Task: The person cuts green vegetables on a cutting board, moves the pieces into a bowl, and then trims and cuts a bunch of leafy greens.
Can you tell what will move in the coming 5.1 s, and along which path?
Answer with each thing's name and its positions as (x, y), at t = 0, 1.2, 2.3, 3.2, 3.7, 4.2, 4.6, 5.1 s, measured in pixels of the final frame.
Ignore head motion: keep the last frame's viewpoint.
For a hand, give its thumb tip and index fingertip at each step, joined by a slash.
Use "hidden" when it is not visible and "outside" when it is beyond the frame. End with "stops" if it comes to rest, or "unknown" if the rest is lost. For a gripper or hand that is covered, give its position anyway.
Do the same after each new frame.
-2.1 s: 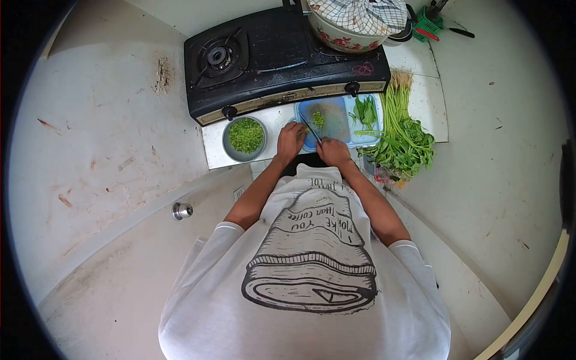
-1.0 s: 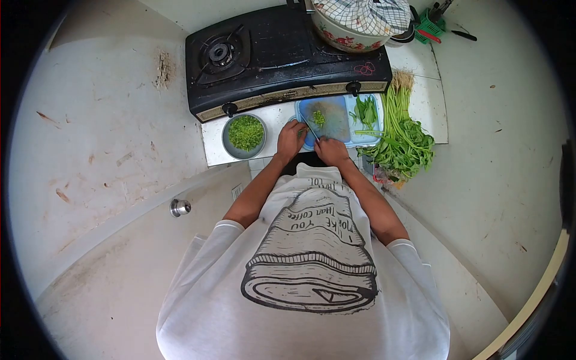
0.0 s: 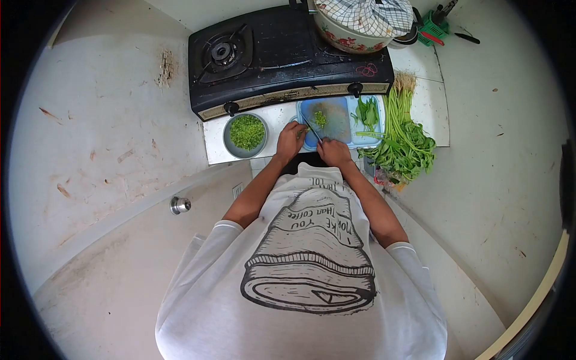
small kitchen knife: (313, 131) (313, 134) (321, 147) (319, 132) (316, 134) (316, 133) (315, 132) (316, 128)
right hand: (318, 143)/(325, 146) (317, 147)/(326, 148) (328, 160)/(336, 161) (323, 147)/(330, 148) (321, 148)/(328, 150) (319, 146)/(328, 149) (319, 146)/(328, 149) (317, 141)/(325, 145)

